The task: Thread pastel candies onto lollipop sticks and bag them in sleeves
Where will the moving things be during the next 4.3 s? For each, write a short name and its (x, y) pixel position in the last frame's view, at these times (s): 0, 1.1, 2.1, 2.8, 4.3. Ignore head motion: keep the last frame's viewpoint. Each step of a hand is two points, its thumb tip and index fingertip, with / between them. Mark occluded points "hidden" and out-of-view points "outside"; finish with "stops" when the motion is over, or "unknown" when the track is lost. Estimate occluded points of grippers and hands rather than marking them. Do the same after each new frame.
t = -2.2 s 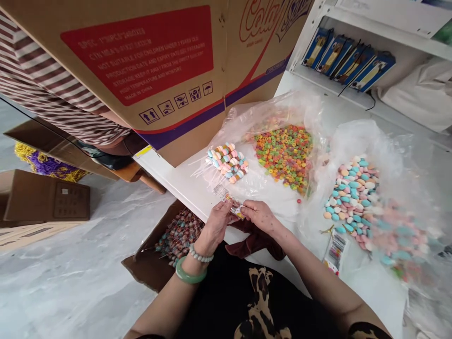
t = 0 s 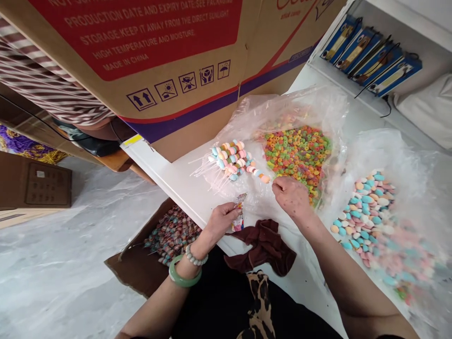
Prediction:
clear printed candy sleeve: (239, 213) (237, 212) (254, 222) (223, 199) (257, 214)
pastel candy skewer: (260, 175) (252, 166) (259, 242) (265, 227) (271, 202)
left hand: (244, 210)/(239, 217) (242, 212)/(238, 217) (264, 223)/(261, 219) (225, 194)/(227, 199) (270, 222)/(265, 221)
right hand: (277, 185)/(275, 192) (270, 169)/(272, 172) (268, 247)/(268, 248) (277, 248)/(272, 249) (275, 222)/(274, 225)

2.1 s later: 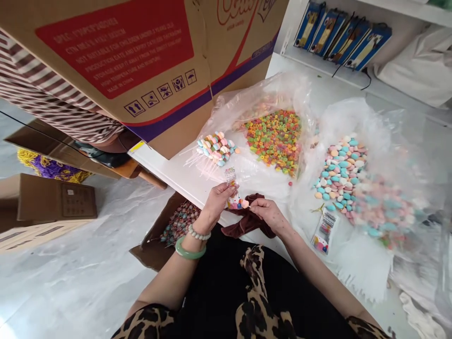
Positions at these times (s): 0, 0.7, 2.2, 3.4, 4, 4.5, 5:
clear printed candy sleeve: (232, 189) (209, 178) (235, 183) (223, 172) (222, 176) (224, 180) (227, 175)
pastel candy skewer: (238, 203) (242, 190) (241, 170) (242, 188) (237, 190) (237, 189) (233, 184)
left hand: (239, 187)/(239, 187) (211, 174)/(213, 178) (245, 187)/(244, 189) (222, 175)/(224, 177) (229, 179)/(233, 180) (232, 182)/(234, 186) (230, 179)/(235, 183)
right hand: (249, 209)/(251, 212) (255, 208)/(252, 209) (250, 186)/(251, 191) (264, 205)/(258, 205) (254, 206)/(254, 210) (257, 203)/(253, 206) (247, 200)/(248, 204)

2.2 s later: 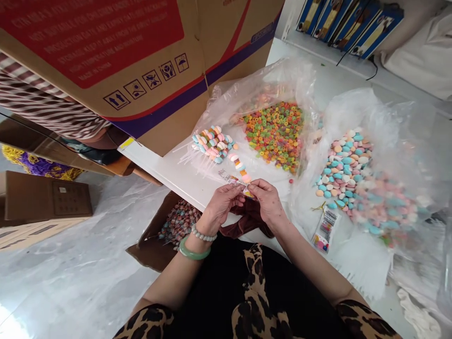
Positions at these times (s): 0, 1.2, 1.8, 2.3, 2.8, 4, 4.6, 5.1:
clear printed candy sleeve: (234, 183) (221, 171) (219, 174) (222, 179) (225, 173) (218, 180) (220, 179) (223, 176)
pastel candy skewer: (240, 169) (241, 187) (236, 189) (236, 187) (232, 183) (230, 188) (229, 188) (230, 182)
left hand: (244, 187)/(244, 188) (219, 173)/(222, 176) (227, 179)/(231, 179) (230, 181)/(233, 184) (228, 177)/(234, 181) (223, 179)/(223, 182) (230, 182)/(233, 181) (232, 183)/(230, 178)
right hand: (249, 186)/(250, 190) (265, 206)/(259, 205) (254, 206)/(254, 210) (256, 203)/(253, 205) (247, 199)/(247, 203) (249, 202)/(247, 204) (243, 203)/(244, 205) (250, 198)/(246, 203)

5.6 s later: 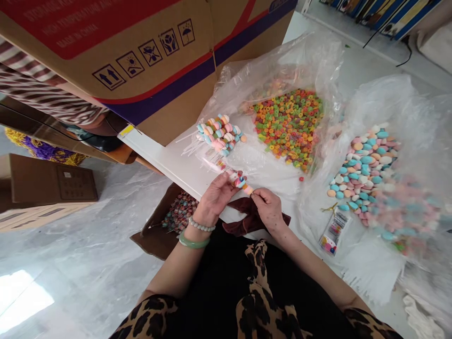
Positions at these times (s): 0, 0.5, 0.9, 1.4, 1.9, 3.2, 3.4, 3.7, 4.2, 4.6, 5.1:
clear printed candy sleeve: (226, 171) (217, 172) (225, 174) (218, 170) (216, 174) (225, 177) (230, 175) (238, 180) (269, 186) (257, 198) (257, 196)
pastel candy skewer: (236, 179) (233, 181) (234, 181) (233, 179) (232, 180) (235, 185) (237, 184) (243, 189) (271, 194) (262, 203) (263, 203)
left hand: (233, 174)/(233, 174) (225, 169)/(226, 172) (233, 174)/(234, 175) (227, 169)/(228, 170) (227, 175)/(227, 175) (240, 182)/(240, 178) (245, 187)/(247, 184) (235, 179)/(241, 175) (271, 205)/(270, 198) (257, 190)/(251, 183) (256, 189)/(257, 184)
right hand: (253, 196)/(251, 200) (255, 194)/(253, 198) (255, 197)/(252, 203) (251, 196)/(253, 197) (252, 195)/(253, 196) (247, 199)/(254, 205) (248, 199)/(253, 206) (257, 210)/(259, 211) (276, 226)/(274, 220) (275, 222)/(273, 226) (278, 227)/(278, 227)

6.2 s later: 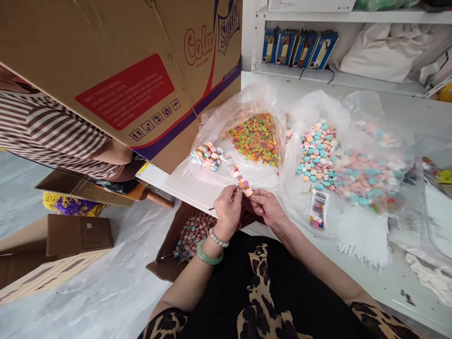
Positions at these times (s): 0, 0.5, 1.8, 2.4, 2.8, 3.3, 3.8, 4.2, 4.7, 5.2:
clear printed candy sleeve: (238, 176) (235, 181) (227, 182) (234, 182) (235, 184) (231, 184) (231, 179) (230, 181) (224, 184) (231, 182)
pastel candy skewer: (241, 181) (240, 185) (232, 186) (236, 185) (236, 186) (233, 185) (232, 180) (230, 181) (224, 185) (232, 183)
left hand: (242, 191)/(239, 189) (248, 198)/(247, 201) (225, 178)/(225, 178) (239, 182)/(239, 181) (237, 181)/(238, 179) (238, 183)/(238, 186) (241, 186)/(242, 187) (246, 193)/(242, 191) (239, 188)/(243, 190) (241, 188)/(246, 191)
right hand: (251, 198)/(253, 198) (252, 197)/(255, 199) (246, 195)/(251, 201) (247, 194)/(250, 202) (247, 194)/(253, 202) (247, 197)/(248, 201) (246, 193)/(246, 197) (249, 199)/(245, 200) (247, 200)/(240, 200) (240, 194)/(242, 203)

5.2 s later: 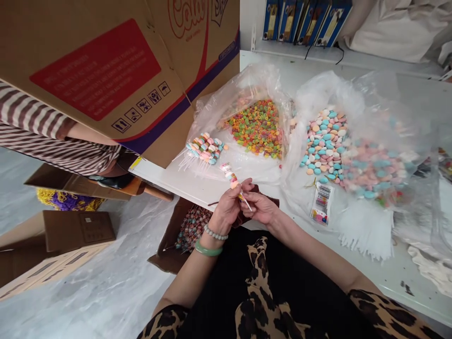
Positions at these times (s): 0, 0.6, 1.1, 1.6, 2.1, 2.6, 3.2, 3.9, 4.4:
clear printed candy sleeve: (231, 178) (233, 181) (274, 180) (260, 179) (260, 181) (260, 178) (259, 176) (275, 189) hidden
pastel candy skewer: (232, 179) (234, 181) (273, 182) (258, 180) (259, 182) (259, 179) (259, 177) (273, 191) hidden
gold twist tie: hidden hidden hidden hidden (338, 179) (254, 188) (253, 188) hidden hidden
left hand: (242, 184)/(247, 187) (253, 185)/(257, 183) (269, 196)/(265, 201) (252, 189)/(249, 197) (254, 192)/(251, 197) (256, 192)/(251, 197) (257, 188)/(252, 197) (262, 204)/(261, 208) (242, 193)/(245, 194)
right hand: (241, 192)/(243, 200) (250, 190)/(247, 197) (270, 181)/(269, 182) (337, 182)/(328, 182) (341, 181)/(336, 181) (261, 194)/(257, 199) (258, 189)/(254, 191) (254, 201)/(250, 189) unknown

